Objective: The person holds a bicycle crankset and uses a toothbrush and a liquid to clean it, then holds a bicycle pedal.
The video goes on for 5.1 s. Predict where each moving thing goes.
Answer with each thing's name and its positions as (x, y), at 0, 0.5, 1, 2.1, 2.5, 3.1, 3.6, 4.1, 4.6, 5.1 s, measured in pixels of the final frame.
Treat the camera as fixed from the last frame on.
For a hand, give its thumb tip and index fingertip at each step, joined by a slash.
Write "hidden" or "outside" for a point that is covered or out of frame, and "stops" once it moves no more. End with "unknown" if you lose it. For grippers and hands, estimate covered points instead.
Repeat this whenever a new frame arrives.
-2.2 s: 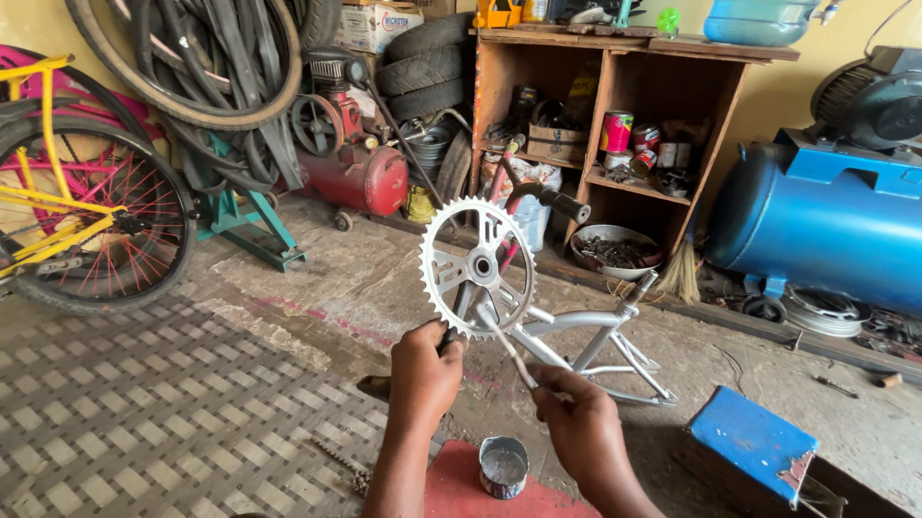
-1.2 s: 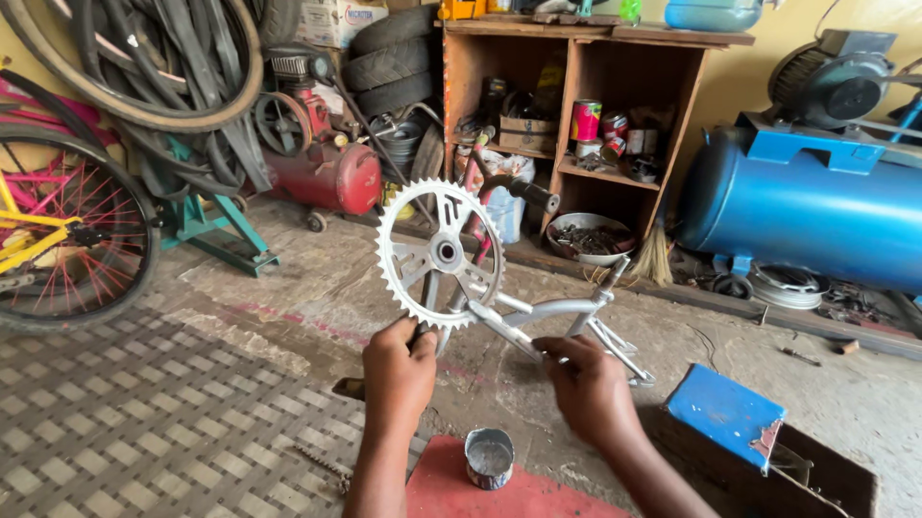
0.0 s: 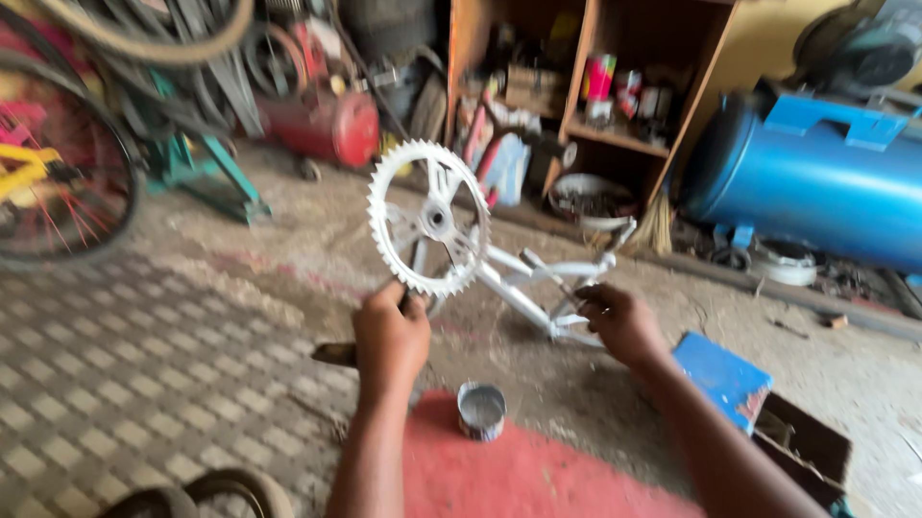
bicycle crankset with silver chainring and pedal: (435, 226) (432, 247) (438, 244) (430, 219) (427, 213) (428, 212) (433, 210) (425, 207) (412, 202) (406, 203)
toothbrush: (555, 279) (502, 408) (489, 414) (520, 198) (531, 215) (526, 239) (567, 188) (537, 256) (511, 275) (488, 294)
left hand: (418, 295)/(417, 292) (424, 310)/(421, 317) (429, 308)/(424, 313) (419, 293)/(410, 306) (413, 289)/(410, 302) (420, 285)/(413, 293) (419, 287)/(417, 296) (416, 288)/(421, 301) (417, 284)/(425, 294) (415, 282)/(424, 291)
right hand: (584, 313)/(577, 301) (514, 413)/(510, 413) (505, 422)/(500, 418) (554, 225)/(543, 206) (569, 255)/(559, 238) (565, 273)/(555, 256) (594, 235)/(586, 212) (574, 274)/(561, 255) (555, 297)/(541, 281) (538, 322)/(524, 301)

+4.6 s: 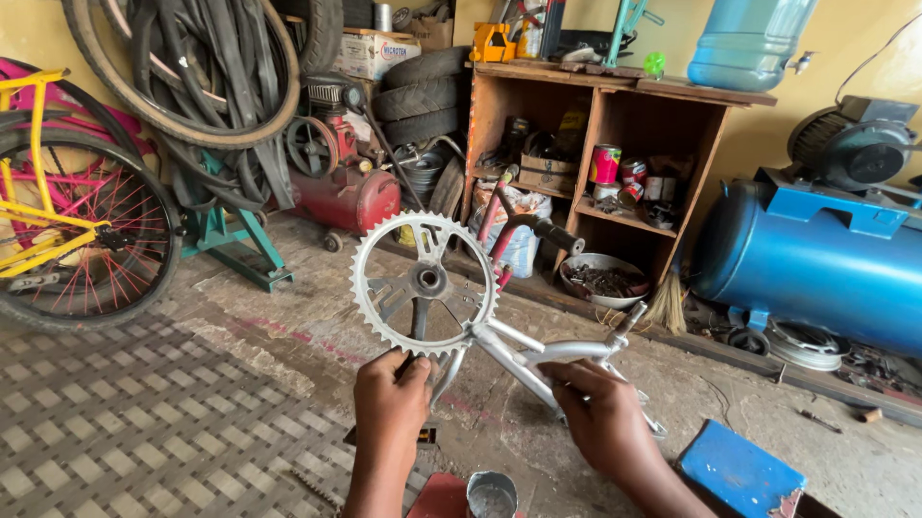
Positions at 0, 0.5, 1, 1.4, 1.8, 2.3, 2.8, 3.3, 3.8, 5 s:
bicycle crankset with silver chainring and pedal: (426, 286) (421, 287) (456, 302) (460, 302) (456, 297) (470, 306) (467, 308) (452, 296) (435, 290) (476, 301)
toothbrush: (516, 357) (494, 374) (520, 298) (516, 346) (513, 336) (524, 337) (526, 338) (529, 365) (496, 377) (457, 333)
left hand: (427, 363)/(435, 372) (426, 361)/(434, 370) (437, 376)/(444, 384) (441, 374)/(440, 384) (442, 373)/(443, 384) (445, 377)/(446, 386) (442, 380)/(440, 390) (435, 372)/(439, 384) (432, 364)/(437, 374) (453, 372)/(447, 377)
right hand: (558, 380)/(544, 363) (541, 404)/(528, 382) (554, 325)/(544, 312) (555, 369)/(538, 352) (555, 367)/(541, 353) (559, 353)/(544, 341) (569, 344)/(553, 334) (563, 382)/(549, 371) (538, 409)/(523, 397) (505, 365)/(492, 348)

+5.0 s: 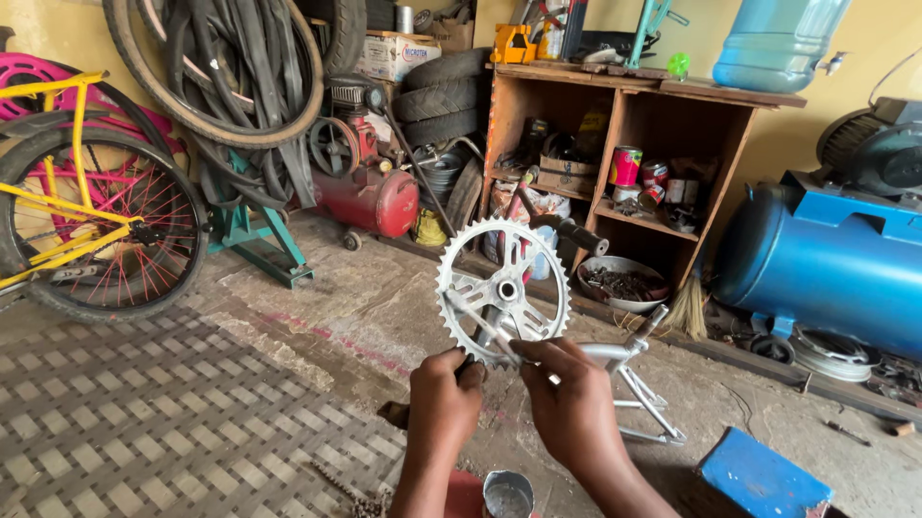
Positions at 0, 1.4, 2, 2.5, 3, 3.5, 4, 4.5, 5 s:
bicycle crankset with silver chainring and pedal: (504, 296) (491, 293) (489, 292) (491, 292) (496, 297) (507, 299) (491, 290) (481, 285) (483, 289)
toothbrush: (486, 327) (492, 338) (533, 334) (525, 333) (539, 312) (541, 325) (553, 339) (550, 334) (579, 328)
right hand: (533, 360)/(520, 343) (536, 370)/(523, 353) (562, 352)/(550, 336) (555, 352)/(541, 338) (567, 348)/(555, 336) (566, 341)/(554, 326) (589, 363)/(576, 350) (588, 382)/(575, 361) (618, 354)/(605, 342)

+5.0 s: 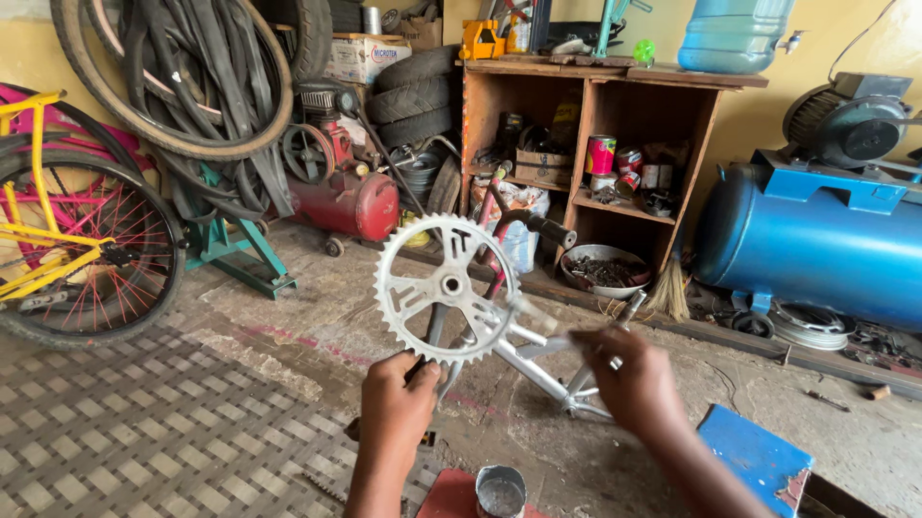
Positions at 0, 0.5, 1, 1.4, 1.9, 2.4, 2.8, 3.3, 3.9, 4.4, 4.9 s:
bicycle crankset with silver chainring and pedal: (449, 291) (420, 290) (425, 307) (431, 311) (422, 291) (432, 284) (441, 286) (445, 284) (439, 279) (453, 285) (452, 286)
toothbrush: (547, 322) (562, 380) (518, 478) (500, 486) (528, 445) (554, 279) (539, 254) (526, 231) (553, 329) (524, 337) (520, 333)
left hand: (438, 369)/(441, 383) (425, 360)/(430, 372) (429, 378)/(438, 379) (434, 378)/(445, 379) (429, 363)/(435, 368) (429, 361)/(420, 372) (434, 361)/(431, 378) (437, 366)/(443, 378) (441, 358)/(449, 372) stops
right hand: (586, 345)/(573, 334) (593, 399)/(584, 386) (535, 481)/(529, 483) (516, 488)/(506, 489) (550, 468)/(539, 464) (590, 312)/(587, 292) (571, 282)/(567, 259) (572, 255)/(564, 236) (593, 345)/(581, 329) (567, 357)/(554, 348) (562, 355)/(551, 340)

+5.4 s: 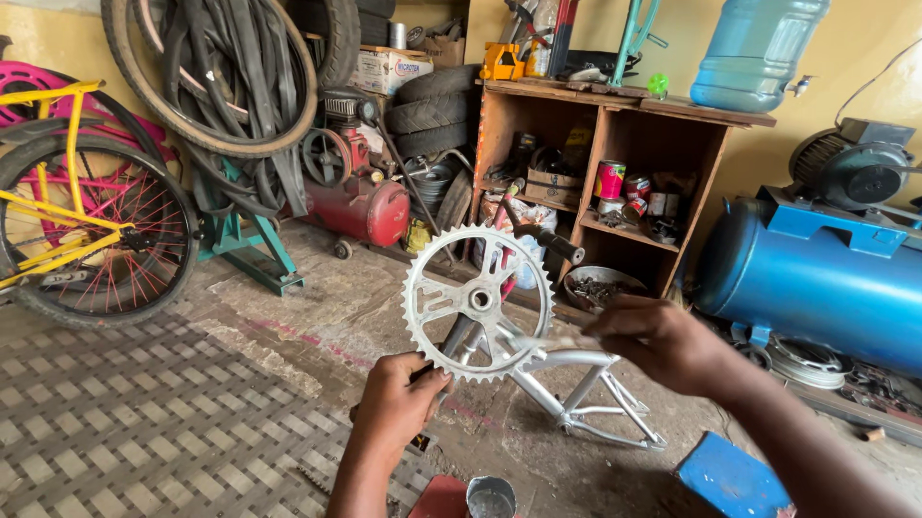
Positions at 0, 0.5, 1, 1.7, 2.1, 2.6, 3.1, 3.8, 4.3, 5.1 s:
bicycle crankset with silver chainring and pedal: (477, 305) (474, 299) (446, 303) (370, 340) (322, 314) (378, 300) (415, 349) (395, 328) (414, 311) (397, 323)
toothbrush: (559, 342) (544, 361) (549, 369) (529, 330) (525, 337) (559, 335) (529, 438) (518, 451) (512, 464) (509, 476)
left hand: (449, 372)/(452, 388) (450, 370)/(452, 384) (441, 382)/(443, 388) (375, 394)/(362, 411) (327, 371)/(346, 376) (372, 360)/(409, 377) (401, 370)/(414, 374) (391, 364)/(403, 370) (411, 352)/(423, 361) (398, 362)/(394, 383)
right hand: (597, 341)/(582, 334) (589, 363)/(570, 354) (578, 375)/(572, 360) (539, 369)/(526, 368) (535, 374)/(524, 375) (532, 371)/(525, 386) (533, 451)/(536, 450) (538, 475)/(529, 466) (531, 475)/(520, 474) (504, 447)/(516, 425)

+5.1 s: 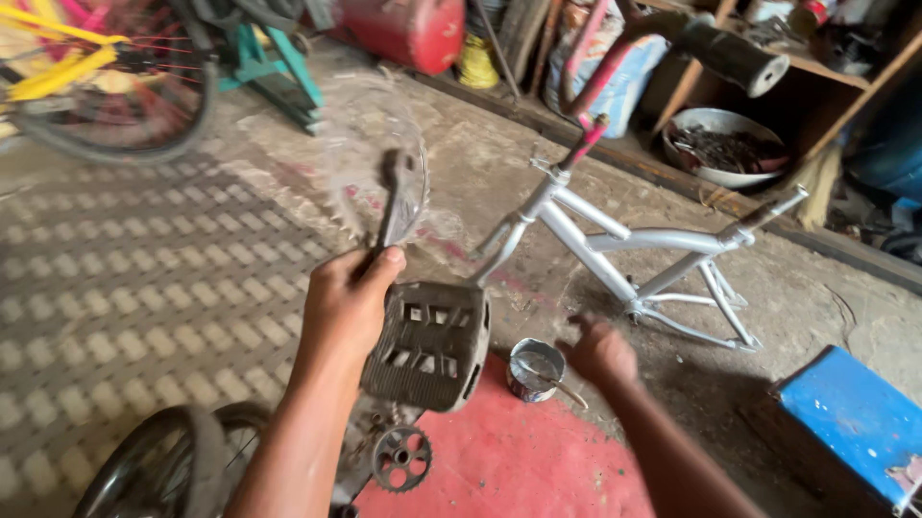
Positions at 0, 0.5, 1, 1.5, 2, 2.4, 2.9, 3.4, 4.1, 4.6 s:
bicycle crankset with silver chainring and pedal: (398, 190) (377, 303) (381, 370) hidden hidden hidden hidden hidden hidden hidden
plastic bottle with orange label and dark liquid: hidden hidden hidden hidden hidden hidden hidden hidden outside (737, 328)
left hand: (397, 249)/(395, 276) (370, 350)/(360, 357) (378, 419)/(375, 416) (103, 483)/(77, 472) unknown
right hand: (554, 346)/(573, 321) (448, 268)/(454, 234) (393, 320)/(399, 288) outside unknown

